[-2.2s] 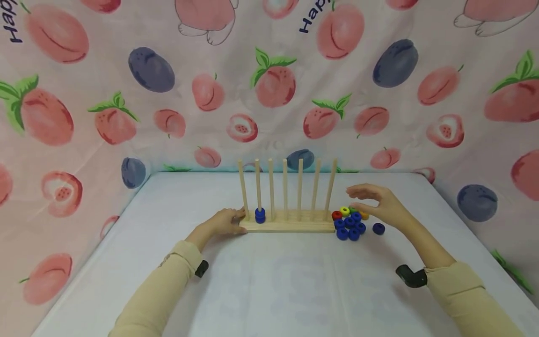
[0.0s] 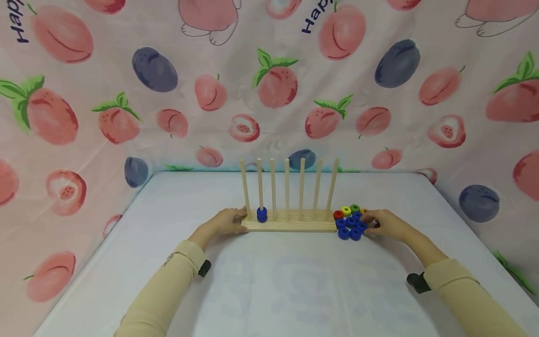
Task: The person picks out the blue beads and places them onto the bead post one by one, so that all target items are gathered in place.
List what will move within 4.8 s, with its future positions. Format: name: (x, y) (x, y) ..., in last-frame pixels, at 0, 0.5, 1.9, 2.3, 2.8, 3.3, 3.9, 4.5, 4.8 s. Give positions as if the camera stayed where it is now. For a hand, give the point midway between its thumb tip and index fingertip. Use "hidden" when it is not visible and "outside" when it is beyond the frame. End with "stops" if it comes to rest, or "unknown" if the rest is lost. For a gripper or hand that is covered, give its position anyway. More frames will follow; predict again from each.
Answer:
blue bead: (362, 227) (362, 226) (356, 225) (349, 224) (337, 224) (329, 223) (318, 221) (307, 220) (302, 220)
right hand: (363, 228) (363, 228) (358, 226) (350, 225) (340, 225) (332, 223) (319, 222) (308, 220) (303, 221)

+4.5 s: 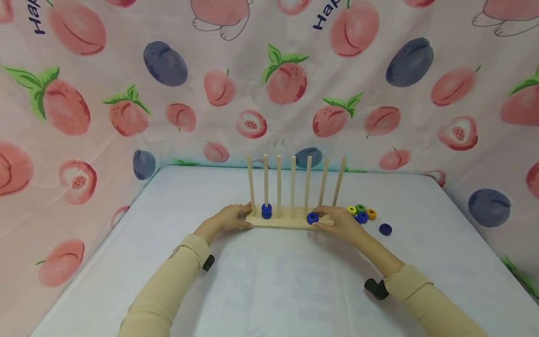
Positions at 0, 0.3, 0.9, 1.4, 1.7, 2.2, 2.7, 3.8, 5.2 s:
blue bead: (312, 218) (308, 218) (293, 213) (282, 208) (275, 201) (273, 193) (269, 176) (264, 155) (265, 162)
right hand: (313, 218) (308, 219) (294, 214) (282, 209) (276, 203) (274, 194) (271, 177) (265, 155) (266, 152)

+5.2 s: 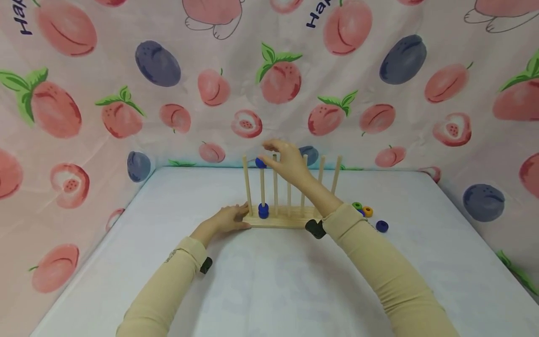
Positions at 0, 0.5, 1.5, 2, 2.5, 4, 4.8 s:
blue bead: (261, 162) (263, 202) stops
right hand: (262, 152) (263, 151) (265, 160) (272, 168) (284, 177) (321, 198) (348, 209)

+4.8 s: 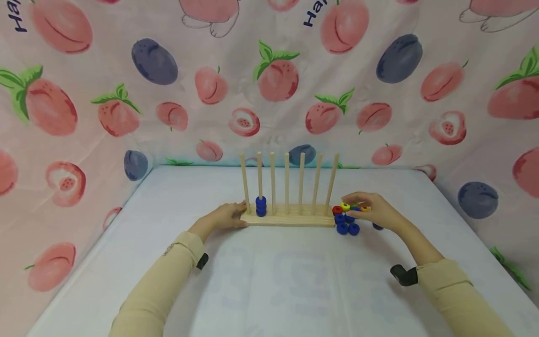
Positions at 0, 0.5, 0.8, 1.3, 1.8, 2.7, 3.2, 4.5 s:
blue bead: (354, 228) (354, 228) (354, 228) (354, 228) (354, 229) (354, 230) (351, 227) (329, 224)
right hand: (345, 207) (355, 217) (356, 222) (354, 225) (354, 229) (355, 231) (353, 228) (330, 223)

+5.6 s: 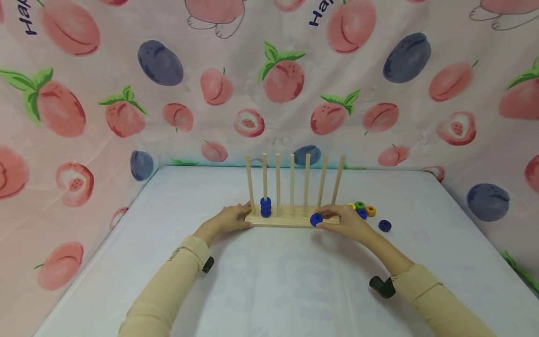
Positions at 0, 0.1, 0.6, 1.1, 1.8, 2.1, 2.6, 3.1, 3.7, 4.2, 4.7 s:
blue bead: (317, 220) (314, 219) (305, 214) (296, 209) (287, 203) (286, 200) (281, 195) (276, 184) (269, 170) (267, 159) (266, 153)
right hand: (317, 219) (315, 219) (306, 213) (298, 208) (290, 203) (287, 201) (282, 196) (277, 185) (271, 172) (269, 160) (267, 154)

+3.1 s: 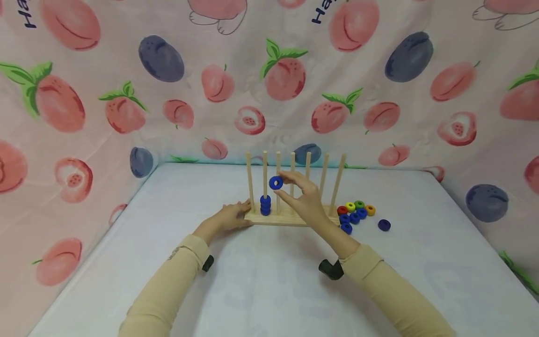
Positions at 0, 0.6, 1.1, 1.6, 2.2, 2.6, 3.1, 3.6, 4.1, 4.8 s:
blue bead: (276, 183) (269, 169) (267, 157) (266, 151) (265, 147) (265, 148) (264, 151) (265, 194) stops
right hand: (277, 184) (272, 170) (270, 158) (268, 152) (267, 148) (267, 148) (266, 150) (265, 153) (266, 153) (275, 152)

